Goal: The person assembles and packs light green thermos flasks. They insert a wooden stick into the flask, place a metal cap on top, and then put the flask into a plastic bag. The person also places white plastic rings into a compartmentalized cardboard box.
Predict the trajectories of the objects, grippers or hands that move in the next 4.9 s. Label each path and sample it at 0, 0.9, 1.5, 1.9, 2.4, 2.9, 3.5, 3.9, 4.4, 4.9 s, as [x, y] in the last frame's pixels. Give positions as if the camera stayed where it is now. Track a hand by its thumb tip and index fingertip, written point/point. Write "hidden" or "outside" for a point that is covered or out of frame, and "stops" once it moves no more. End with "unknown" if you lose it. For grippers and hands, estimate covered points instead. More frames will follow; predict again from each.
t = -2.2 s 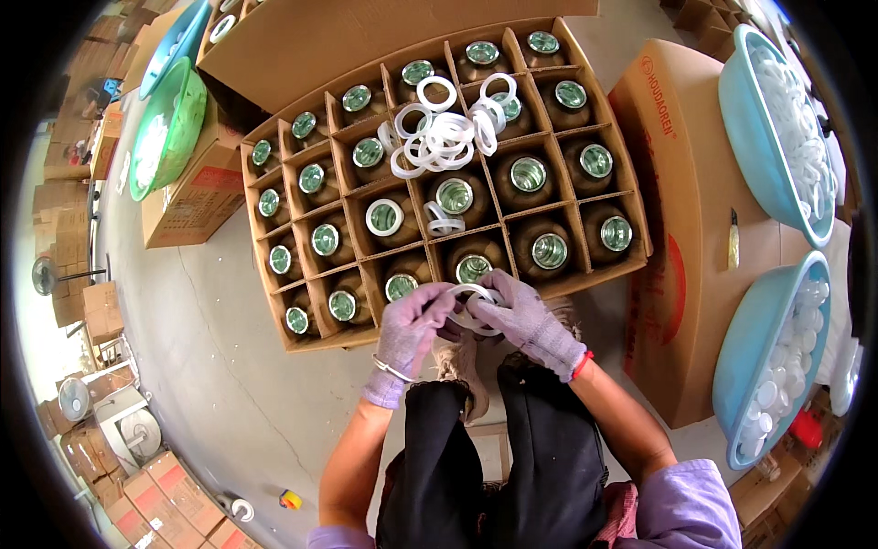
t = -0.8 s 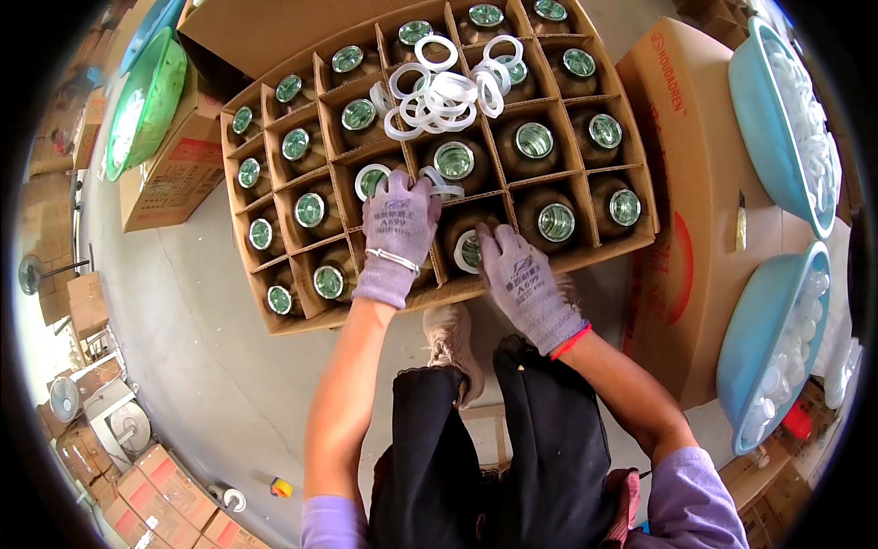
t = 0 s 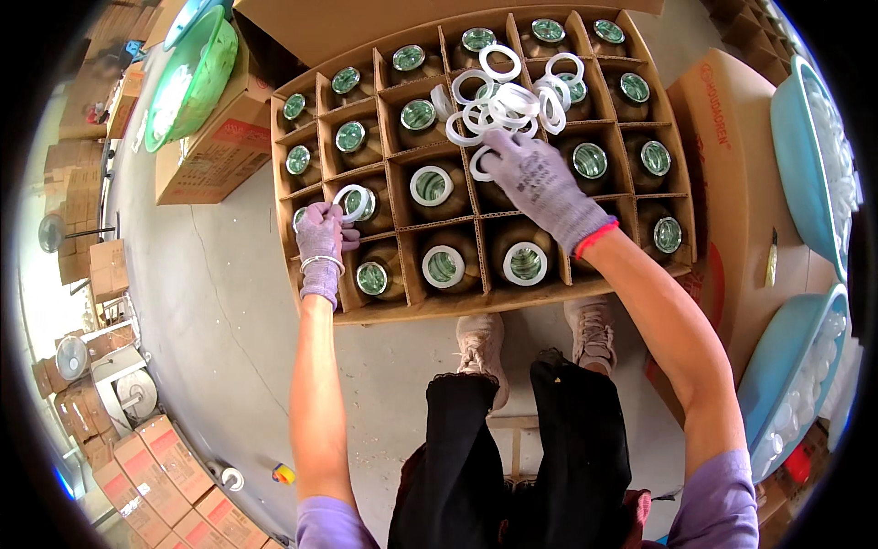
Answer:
white plastic ring: [488, 163] [512, 171] stops
white plastic ring: hidden hidden [341, 250] [372, 280] stops
white plastic ring: hidden hidden [528, 112] [628, 159] [613, 154] [606, 147] [586, 159] stops
white plastic ring: hidden hidden hidden hidden hidden hidden [561, 113] [568, 104] [653, 156] [653, 157]
white plastic ring: hidden hidden hidden hidden hidden hidden hidden [495, 109] [530, 208] [550, 223]
white plastic ring: hidden hidden hidden hidden hidden hidden hidden hidden [540, 210] [559, 224]
white plastic ring: hidden hidden hidden hidden hidden hidden hidden hidden [536, 210] [555, 223]
left hand: [337, 203]/[342, 207] [427, 148]/[426, 124] [345, 273]/[341, 260] [383, 300]/[375, 282] [391, 289]/[364, 257] [383, 302]/[385, 261] [481, 162]/[476, 141] [500, 84]/[487, 88] [531, 200]/[521, 187] [542, 216]/[537, 201]
right hand: [500, 172]/[497, 168] [521, 170]/[518, 155] [538, 137]/[536, 118] [636, 180]/[638, 164] [619, 172]/[622, 158] [615, 168]/[614, 153] [589, 180]/[584, 150] [583, 94]/[586, 91] [661, 176]/[660, 166] [660, 174]/[662, 160]

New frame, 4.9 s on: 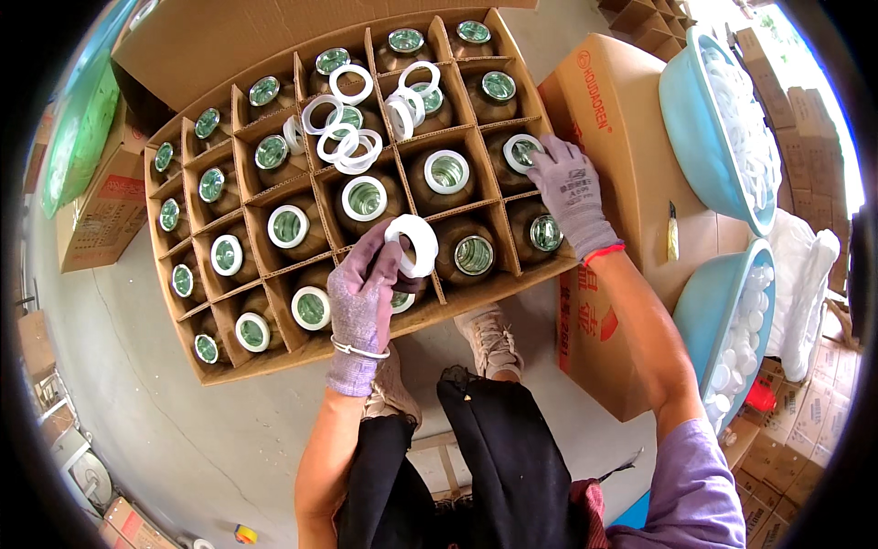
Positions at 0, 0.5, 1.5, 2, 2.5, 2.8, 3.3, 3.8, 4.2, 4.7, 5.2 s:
white plastic ring: [409, 246] [425, 260] [468, 261] [476, 258] stops
white plastic ring: [417, 246] [435, 257] [558, 276] [556, 265] [564, 282] [631, 503] [572, 500] [570, 234] [543, 232] [543, 234] [522, 234]
white plastic ring: [413, 246] [430, 258] [540, 279] [535, 268] [538, 288] [653, 489] [578, 498] [225, 332] [196, 369] [207, 350] hidden
left hand: [395, 242]/[393, 225] [403, 264]/[407, 225] [459, 283]/[449, 235] [512, 285]/[502, 257] [515, 291]/[522, 305] outside/[569, 542] outside/[526, 511] [225, 354]/[230, 340] [204, 381]/[198, 370] [226, 366]/[213, 350] [219, 310]/[205, 291]
right hand: [533, 170]/[533, 155] [481, 227]/[480, 223] [548, 285]/[539, 290] [531, 299]/[540, 284] [550, 315]/[551, 301] [584, 323]/[567, 315] [605, 528]/[611, 519] [564, 240]/[566, 223] [560, 233]/[562, 220] [547, 250]/[549, 205] [511, 241]/[519, 199]

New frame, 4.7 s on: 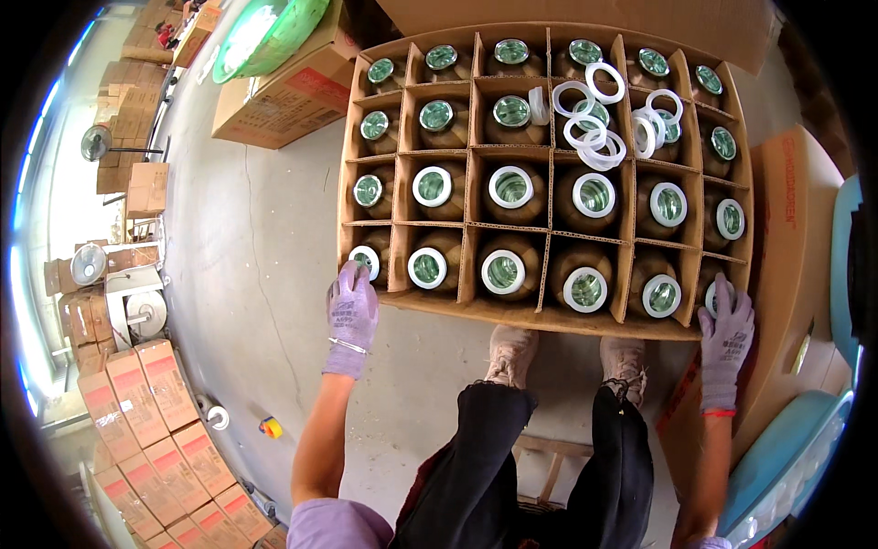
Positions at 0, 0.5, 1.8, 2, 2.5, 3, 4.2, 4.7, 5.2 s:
white plastic ring: hidden hidden [530, 192] [516, 188] [353, 111] [380, 118] [373, 126] stops
white plastic ring: hidden hidden [542, 194] [530, 191] [509, 136] [444, 112] [435, 116] stops
white plastic ring: [535, 106] [535, 106] [535, 106] [535, 106] [535, 106] [535, 106] [535, 106] [545, 148] [504, 113]
white plastic ring: [542, 106] [542, 106] [542, 106] [542, 106] [542, 106] [542, 106] [543, 102] [555, 145] [742, 131]
left hand: [371, 285]/[365, 265] [400, 232]/[391, 209] [373, 205]/[367, 173] [429, 177]/[420, 167] [358, 127]/[356, 121] [390, 130]/[378, 108] [513, 95]/[500, 93] [536, 150]/[539, 154] [503, 139]/[508, 123]
right hand: [707, 314]/[726, 274] [695, 293]/[717, 259] [545, 230]/[554, 213] [531, 231]/[543, 211] [529, 146]/[525, 145] [456, 121]/[458, 117] [560, 98]/[556, 90] [569, 151]/[554, 125] [749, 134]/[746, 134]

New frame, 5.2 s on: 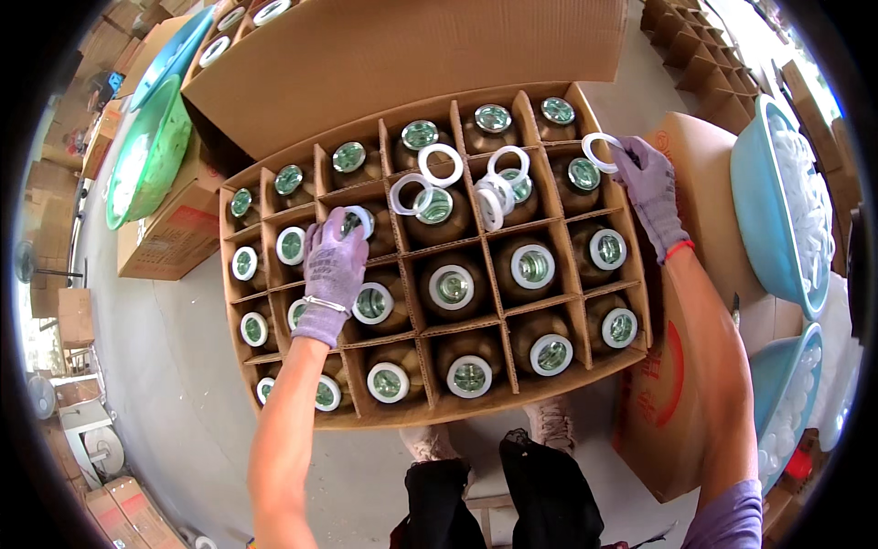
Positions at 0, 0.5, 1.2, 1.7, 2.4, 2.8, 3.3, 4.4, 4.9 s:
white plastic ring: [602, 152] [578, 171] [574, 178] [577, 176] stops
white plastic ring: [410, 194] [410, 194] [410, 194] [410, 194] [412, 193] [413, 181] [431, 206] stops
white plastic ring: [440, 165] [440, 165] [440, 165] [440, 165] [451, 163] [536, 236] [534, 278] [492, 240] [420, 111]
white plastic ring: hidden hidden hidden hidden [457, 163] [542, 233] [542, 276] [499, 244] [535, 95]
left hand: [360, 248]/[361, 231] [361, 240]/[348, 202] [357, 246]/[347, 209] [373, 228]/[358, 200] [399, 199]/[392, 184] [413, 197]/[402, 194] [420, 208]/[409, 191] [460, 238]/[491, 196] [409, 105]/[414, 115]
right hand: [611, 151]/[609, 151] [585, 191]/[586, 181] [586, 193]/[552, 164] [578, 190]/[565, 171] [456, 149]/[461, 147] [532, 221]/[525, 209] [532, 264]/[521, 251] [507, 224]/[505, 249] [564, 99]/[557, 105]

